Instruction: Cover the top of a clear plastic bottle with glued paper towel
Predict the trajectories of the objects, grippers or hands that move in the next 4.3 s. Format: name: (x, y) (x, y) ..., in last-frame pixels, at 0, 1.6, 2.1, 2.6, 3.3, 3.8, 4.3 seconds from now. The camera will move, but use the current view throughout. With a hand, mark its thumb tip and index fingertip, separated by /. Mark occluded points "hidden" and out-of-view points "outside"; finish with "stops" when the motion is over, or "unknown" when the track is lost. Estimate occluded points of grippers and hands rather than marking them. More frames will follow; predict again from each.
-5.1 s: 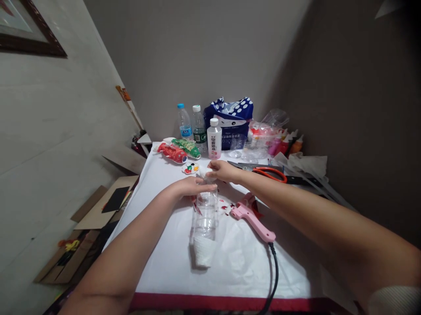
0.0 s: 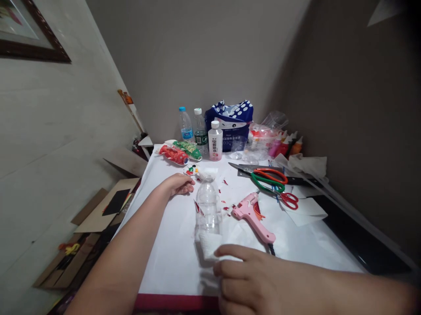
large torn paper towel sheet: (309, 166) (299, 135) (316, 117) (309, 119) (287, 125) (340, 125) (326, 163)
right hand: (228, 312)/(227, 309) (304, 120)/(301, 120) (329, 86)/(320, 88) unknown

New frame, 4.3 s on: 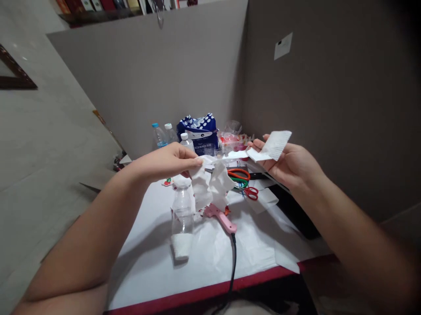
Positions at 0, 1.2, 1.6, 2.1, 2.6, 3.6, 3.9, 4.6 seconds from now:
large torn paper towel sheet: (234, 162) (227, 174) (241, 174) (238, 175) (239, 174) (250, 177) (261, 192) (234, 204)
left hand: (207, 166)/(194, 175) (222, 176)/(216, 185) (219, 171)/(212, 179) (213, 168)/(210, 174) (210, 165)/(208, 172) (239, 188)/(231, 180) (228, 182)/(223, 188) (221, 185)/(217, 201)

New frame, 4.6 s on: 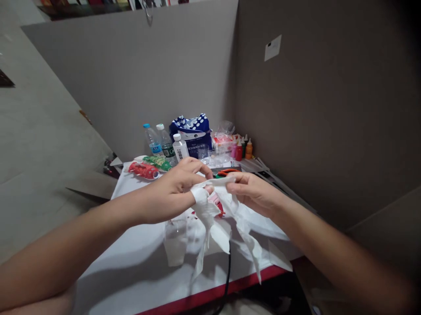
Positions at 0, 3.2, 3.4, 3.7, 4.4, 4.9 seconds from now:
large torn paper towel sheet: (225, 210) (217, 215) (209, 220) stops
right hand: (226, 186)/(220, 185) (241, 179)/(247, 184) unknown

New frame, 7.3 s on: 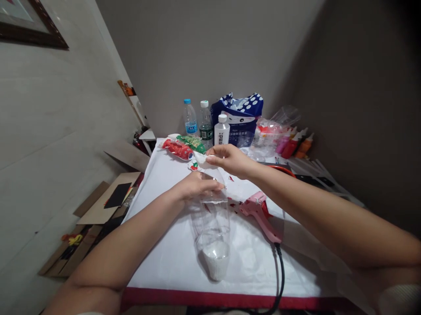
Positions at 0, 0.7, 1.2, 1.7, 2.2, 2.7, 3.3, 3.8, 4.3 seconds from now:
clear plastic bottle with paper-covered ends: (210, 220) (214, 223) (219, 222) (215, 220) (208, 214) stops
left hand: (222, 186)/(221, 188) (225, 189)/(225, 190) (225, 188)/(227, 188) (220, 186)/(214, 192) (204, 178)/(197, 182) (203, 180)/(196, 185) (201, 180)/(192, 185) (202, 175)/(197, 182) (218, 179)/(201, 194)
right hand: (206, 158)/(208, 162) (211, 159)/(214, 162) (210, 161)/(214, 163) (206, 161)/(213, 166) (207, 169)/(208, 169) (207, 170)/(209, 169) (209, 170)/(209, 167) (211, 158)/(214, 162) (204, 170)/(205, 167)

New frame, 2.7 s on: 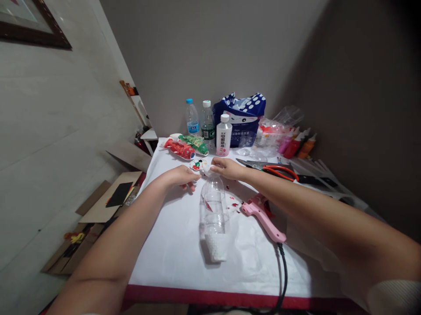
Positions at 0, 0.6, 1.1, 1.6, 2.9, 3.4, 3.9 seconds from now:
left hand: (205, 179)/(198, 184) (204, 179)/(195, 185) (204, 175)/(199, 181) (221, 178)/(203, 193) (222, 184)/(203, 192) stops
right hand: (209, 169)/(210, 168) (211, 170)/(211, 166) (213, 158)/(216, 162) (206, 170)/(207, 166) unknown

